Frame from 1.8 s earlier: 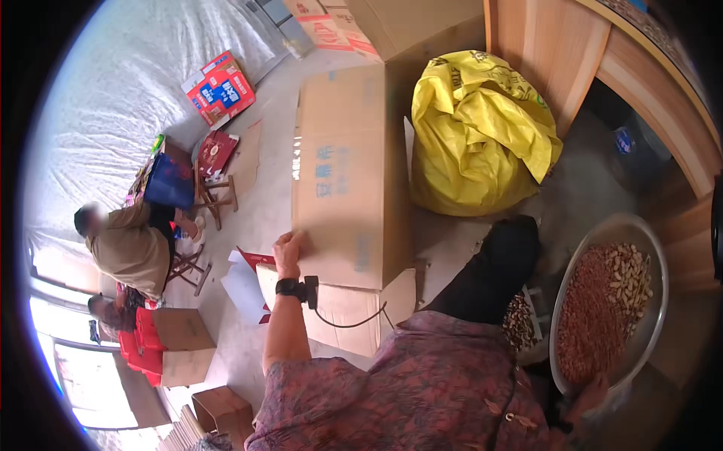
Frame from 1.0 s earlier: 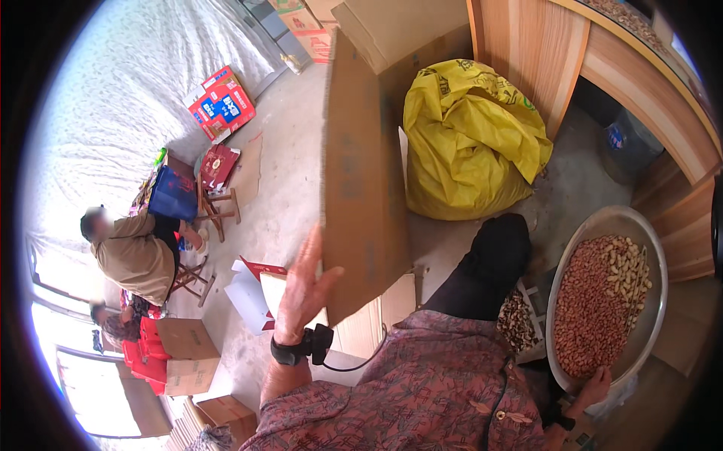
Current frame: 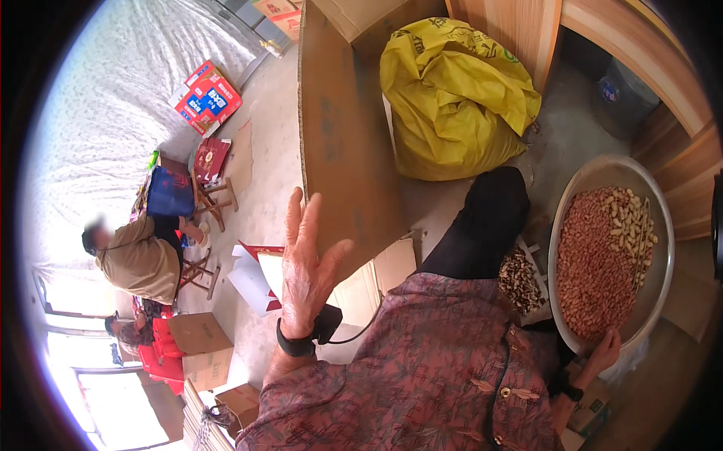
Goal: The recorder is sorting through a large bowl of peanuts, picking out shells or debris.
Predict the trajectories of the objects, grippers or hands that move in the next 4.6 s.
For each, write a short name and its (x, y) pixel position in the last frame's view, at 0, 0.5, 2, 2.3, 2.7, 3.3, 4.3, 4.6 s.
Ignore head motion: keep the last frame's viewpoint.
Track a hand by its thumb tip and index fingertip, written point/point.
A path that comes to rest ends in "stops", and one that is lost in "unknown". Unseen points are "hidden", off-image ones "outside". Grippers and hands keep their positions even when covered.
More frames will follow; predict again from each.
large cardboard flap with blue print: (339, 141) (323, 141) (328, 149) stops
left hand: (345, 242)/(313, 195) (318, 243)/(296, 210) (549, 260)/(554, 251) (554, 221)/(562, 185) (557, 209)/(563, 177) (552, 215)/(558, 183) (581, 249)/(582, 251) (582, 254)/(581, 258)
right hand: (612, 330)/(613, 328) (610, 330)/(612, 328) (603, 333)/(605, 331) (602, 331)/(603, 331) (604, 331)/(606, 329) (599, 339)/(603, 335) (591, 297)/(591, 289) (597, 300)/(596, 293)

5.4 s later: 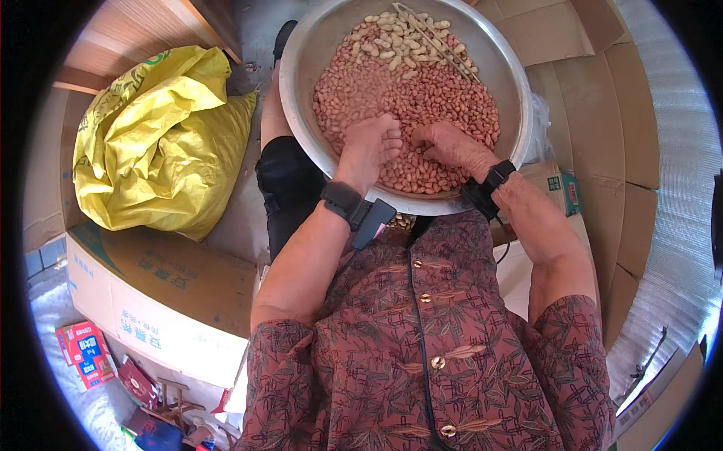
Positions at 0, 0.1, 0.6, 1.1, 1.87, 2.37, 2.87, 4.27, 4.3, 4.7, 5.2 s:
left hand: (387, 116)/(394, 124) (389, 117)/(394, 125) (366, 100)/(377, 108) (378, 85)/(383, 95) (389, 77)/(401, 101) (387, 76)/(398, 97) (377, 74)/(392, 95) (369, 65)/(386, 85) (368, 65)/(386, 85) (375, 69)/(394, 89) (346, 52)/(370, 68)
right hand: (421, 153)/(415, 141) (426, 154)/(419, 143) (424, 156)/(418, 147) (430, 156)/(424, 151) (440, 128)/(434, 123) (423, 149)/(416, 141) (408, 106)/(407, 102) (432, 135)/(426, 128) (432, 136)/(427, 130) (412, 87)/(409, 84) (409, 123)/(404, 107)

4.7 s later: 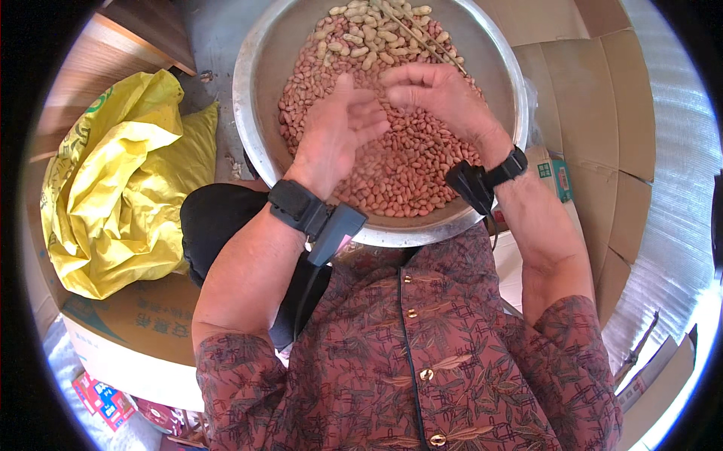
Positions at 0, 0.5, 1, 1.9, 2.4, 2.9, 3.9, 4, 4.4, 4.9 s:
handful of peanut kernels: hidden (329, 101) (332, 102) (308, 90) (309, 88) (313, 88) (331, 105) (333, 109) (320, 88) (306, 72)
left hand: (350, 76)/(375, 96) (313, 61)/(344, 75) (317, 64)/(347, 79) (287, 54)/(319, 63) (287, 54)/(317, 63) (293, 54)/(323, 63) (320, 68)/(343, 82) (326, 70)/(349, 83) (306, 50)/(334, 61) (294, 37)/(318, 45)
right hand: (396, 94)/(391, 89) (391, 124)/(383, 106) (382, 123)/(380, 109) (376, 126)/(370, 117) (372, 136)/(367, 122) (370, 133)/(360, 124) (382, 114)/(380, 111) (379, 96)/(373, 92) (456, 116)/(461, 99) (327, 138)/(335, 99)

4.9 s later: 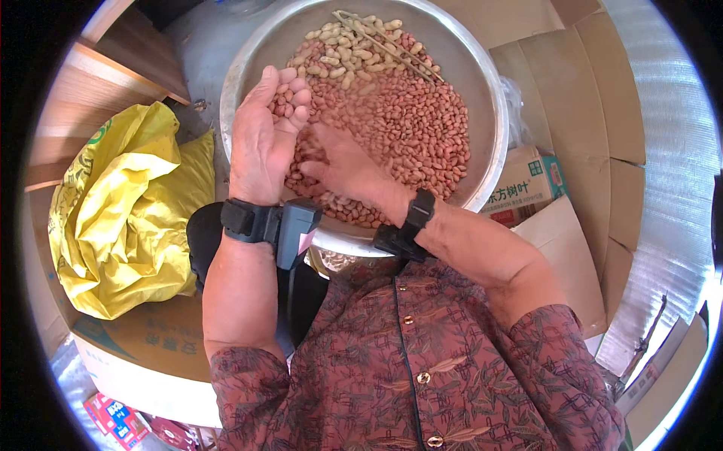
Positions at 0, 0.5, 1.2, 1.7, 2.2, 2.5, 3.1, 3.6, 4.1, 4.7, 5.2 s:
handful of peanut kernels: (284, 100) (270, 106) (257, 105) (219, 111) (222, 114) (215, 113) (224, 111) (223, 113) (233, 108) (237, 106) (240, 105)
left hand: (268, 69)/(292, 73) (258, 70)/(277, 74) (246, 68)/(267, 75) (201, 76)/(225, 77) (203, 77)/(227, 78) (198, 80)/(220, 79) (207, 77)/(227, 79) (206, 77)/(225, 79) (218, 73)/(238, 74) (223, 69)/(241, 72) (225, 69)/(243, 71)
right hand: (312, 159)/(316, 121) (440, 107)/(441, 92) (372, 130)/(370, 122) (351, 151)/(347, 138) (308, 149)/(292, 148) (355, 102)/(343, 96) (316, 147)/(309, 139) (354, 106)/(352, 105) (331, 109)/(331, 98) (323, 120)/(319, 109) (346, 93)/(339, 92)

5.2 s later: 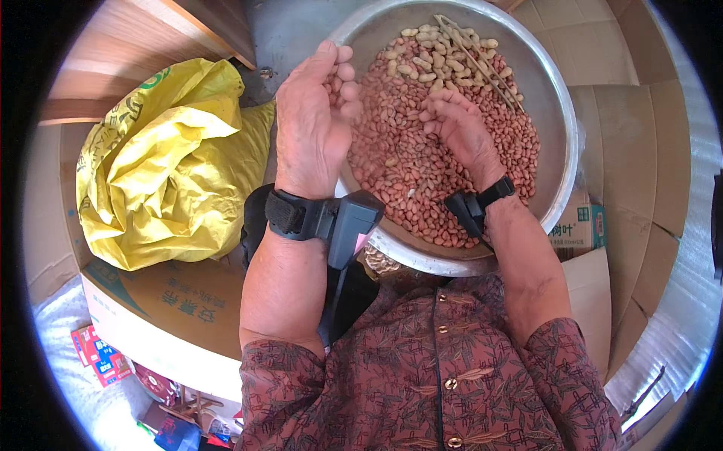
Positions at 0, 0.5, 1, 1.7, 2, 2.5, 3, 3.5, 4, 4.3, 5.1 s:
handful of peanut kernels: (334, 89) (341, 90) (347, 90) (346, 92) (351, 93) (355, 95) (359, 96) (362, 98) (379, 110) (384, 126) (408, 174)
left hand: (325, 46)/(344, 54) (332, 47)/(354, 55) (340, 46)/(361, 56) (343, 50)/(362, 59) (349, 47)/(366, 57) (355, 50)/(370, 58) unknown
right hand: (435, 102)/(428, 99) (399, 113)/(401, 109) (425, 111)/(422, 104) (421, 118)/(418, 111) (462, 112)/(454, 112) (430, 136)/(428, 131) (418, 133)/(422, 129) (461, 130)/(455, 129) (437, 171)/(431, 153) (436, 174)/(426, 155) (440, 160)/(429, 156)

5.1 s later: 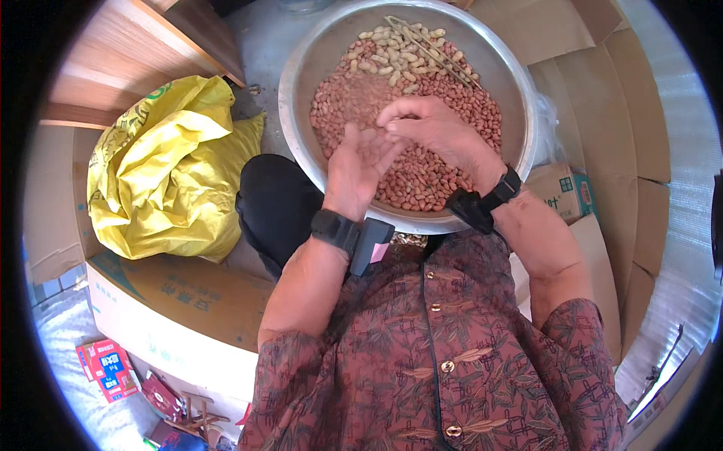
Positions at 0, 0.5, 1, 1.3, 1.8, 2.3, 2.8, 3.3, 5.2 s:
handful of peanut kernels: (371, 149) (364, 143) (366, 142) (370, 143) (362, 140) (362, 141) (364, 142) (376, 141) (400, 146)
left hand: (351, 125)/(374, 130) (349, 116)/(365, 122) (350, 120)/(366, 127) (356, 117)/(372, 125) (346, 115)/(362, 122) (346, 116)/(361, 122) (350, 116)/(367, 123) (366, 109)/(385, 119) (394, 118)/(409, 130)
right hand: (391, 128)/(383, 127) (413, 142)/(403, 134) (409, 134)/(406, 128) (396, 118)/(390, 119) (411, 147)/(403, 133) (412, 145)/(407, 140) (409, 142)/(404, 136) (438, 123)/(433, 119) (431, 138)/(424, 130)

